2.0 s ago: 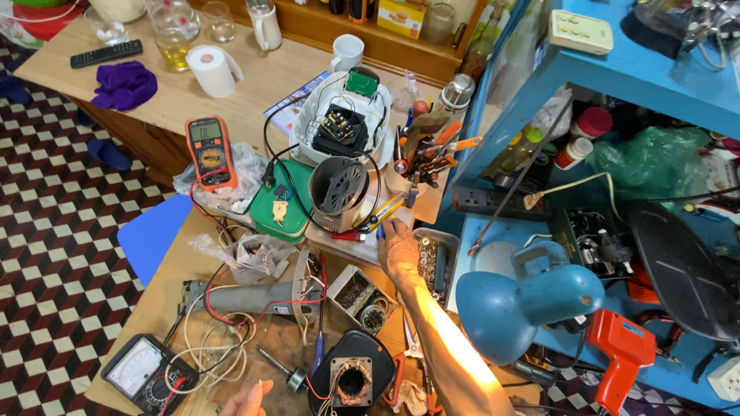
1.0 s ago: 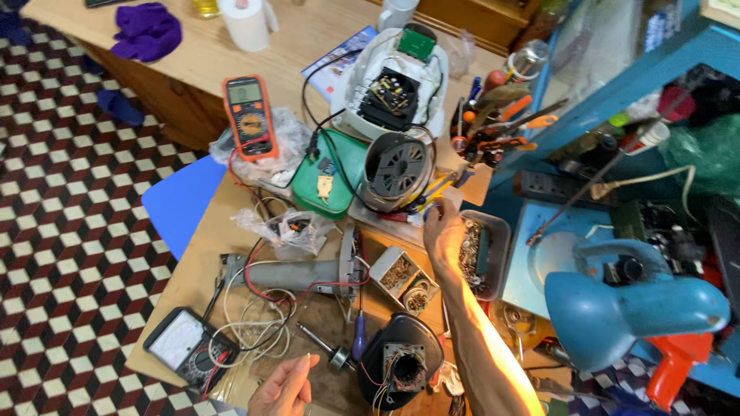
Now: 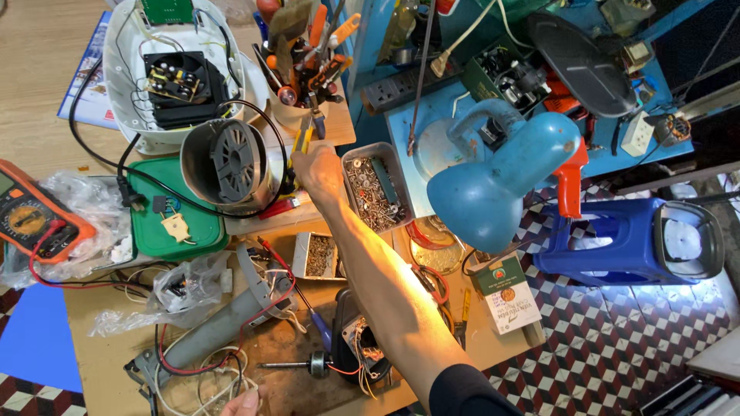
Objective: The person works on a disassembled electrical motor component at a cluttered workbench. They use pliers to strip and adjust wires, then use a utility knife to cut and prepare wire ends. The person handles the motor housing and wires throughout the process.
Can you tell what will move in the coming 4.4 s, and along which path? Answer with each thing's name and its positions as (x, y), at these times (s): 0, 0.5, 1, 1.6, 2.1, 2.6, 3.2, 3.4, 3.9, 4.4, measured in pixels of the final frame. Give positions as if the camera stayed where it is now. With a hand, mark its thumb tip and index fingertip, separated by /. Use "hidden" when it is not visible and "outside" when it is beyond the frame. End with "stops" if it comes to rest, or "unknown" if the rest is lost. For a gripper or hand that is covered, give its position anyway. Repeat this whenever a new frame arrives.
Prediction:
yellow utility knife: (303, 140) (288, 144) outside (474, 392) (541, 346) (534, 359) (531, 405) (534, 407) (519, 385) (505, 361)
left hand: (256, 385)/(264, 383) (240, 385)/(251, 385) (195, 379)/(211, 371) (304, 409)/(316, 396) outside (443, 401)/(444, 399) (483, 374)/(482, 351) (490, 378)/(489, 353) (496, 365)/(494, 359) (480, 342)/(477, 340)
right hand: (296, 155)/(309, 163) (280, 159)/(297, 165) (315, 407)/(310, 394) (464, 398)/(448, 372) (525, 355)/(510, 335) (529, 348)/(504, 336) (515, 384)/(492, 388) (518, 380)/(501, 389) (514, 364)/(492, 348) (495, 339)/(471, 344)

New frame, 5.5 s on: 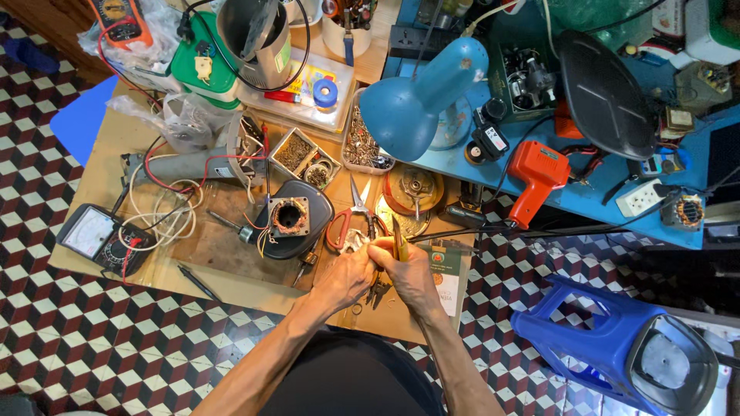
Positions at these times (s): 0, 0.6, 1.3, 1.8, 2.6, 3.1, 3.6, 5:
yellow utility knife: (399, 244) (383, 237) (381, 257) (388, 258) stops
left hand: (370, 266)/(376, 247) (359, 238)/(365, 238) stops
right hand: (372, 247)/(368, 246) (400, 238)/(387, 241) (375, 260)/(378, 225) stops

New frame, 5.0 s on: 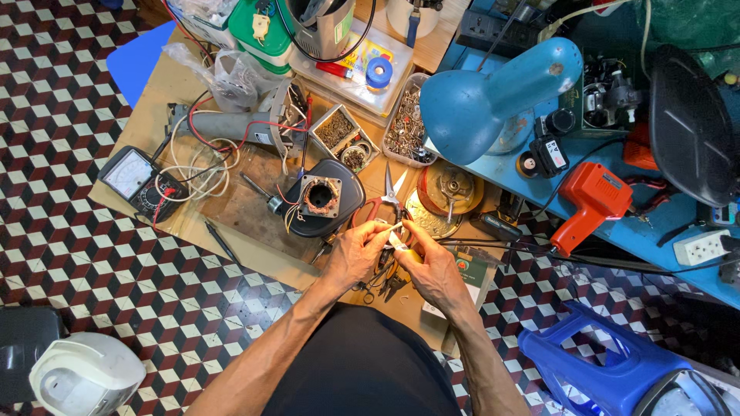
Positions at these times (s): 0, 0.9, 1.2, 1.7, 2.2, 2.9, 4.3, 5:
yellow utility knife: (409, 254) (412, 254) (413, 254) (413, 254) (414, 249) (409, 249) (398, 285) (398, 285)
short wire piece with white sleeve: (394, 228) (394, 229) (395, 229) (395, 230) (391, 230) (389, 232) (387, 238) (391, 254)
left hand: (387, 231)/(391, 228) (389, 233)/(391, 233) (390, 234)/(388, 234) (391, 237)/(391, 233) (388, 233)/(388, 232) (386, 240)/(386, 238) (382, 248)/(386, 248) (381, 262)/(386, 261)
right hand: (397, 252)/(406, 221) (401, 251)/(405, 223) (400, 250)/(404, 223) (401, 251)/(405, 222) (399, 246)/(410, 211) (400, 250)/(414, 222) (401, 244)/(395, 238) (400, 258)/(391, 252)

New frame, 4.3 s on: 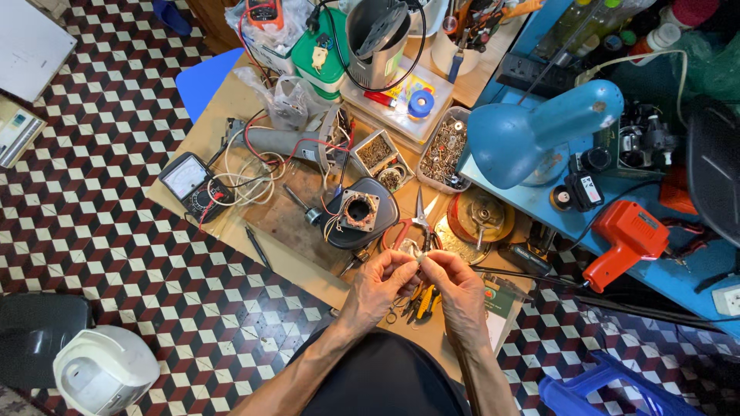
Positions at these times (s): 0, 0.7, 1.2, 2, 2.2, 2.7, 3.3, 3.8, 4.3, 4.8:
short wire piece with white sleeve: (416, 257) (419, 272) (425, 269) (428, 269) (427, 269) (425, 267) (413, 253) (413, 263) (421, 261) (426, 259)
left hand: (410, 265)/(414, 267) (409, 278)/(414, 278) (419, 277)/(419, 274) (422, 272)/(421, 268) (420, 271)/(421, 267) (422, 270)/(420, 264) (407, 250)/(410, 246) (407, 261)/(409, 255) (415, 260)/(419, 253) (419, 256)/(426, 256)
right hand: (429, 263)/(424, 257) (428, 277)/(419, 271) (433, 274)/(425, 267) (432, 274)/(431, 274) (431, 275)/(424, 273) (429, 273)/(420, 275) (414, 264)/(411, 262) (418, 268)/(423, 267) (423, 270)/(426, 269) (429, 271)/(432, 271)

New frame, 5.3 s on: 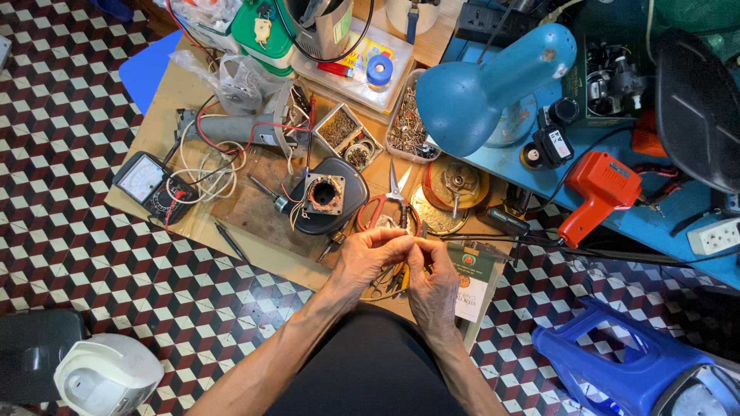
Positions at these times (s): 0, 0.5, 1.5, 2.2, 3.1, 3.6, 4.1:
short wire piece with white sleeve: (412, 238) (411, 233) (418, 228) (418, 219) (415, 231) (407, 250) (401, 268)
left hand: (403, 239)/(408, 235) (404, 234)/(411, 236) (414, 232)/(406, 234) (407, 217)/(411, 218) (402, 237)/(410, 232) (392, 258)/(395, 257) (389, 270)/(397, 260)
right hand: (411, 247)/(413, 244) (419, 237)/(410, 238) (427, 239)/(427, 234) (426, 221)/(416, 222) (432, 230)/(425, 233) (423, 256)/(410, 245) (409, 274)/(400, 272)

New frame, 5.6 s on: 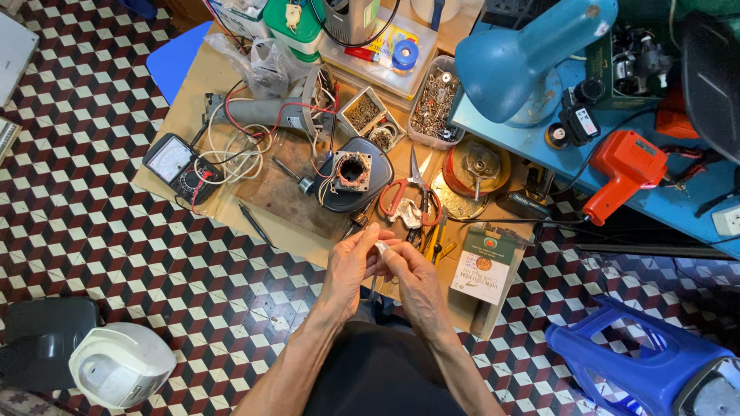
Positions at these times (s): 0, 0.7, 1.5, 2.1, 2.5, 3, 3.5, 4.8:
yellow utility knife: (435, 240) (435, 240) (422, 255) (411, 223) (419, 212) (421, 236) (418, 242) (439, 204)
short wire piece with white sleeve: (380, 248) (351, 243) (389, 210) (410, 209) (414, 204) (431, 201) (435, 208) (441, 204)
left hand: (372, 226)/(391, 238) (340, 255)/(346, 244) (378, 215)/(389, 214) (393, 212)/(406, 206) (406, 207)/(414, 212) (415, 201)/(422, 201) (425, 204)/(429, 202) (430, 205)/(437, 211)
right hand: (390, 251)/(379, 260) (439, 259)/(444, 256) (415, 273)/(438, 244) (403, 248)/(427, 218) (403, 246)/(421, 216) (418, 237)/(431, 211) (425, 242)/(438, 216) (425, 227)/(444, 210)

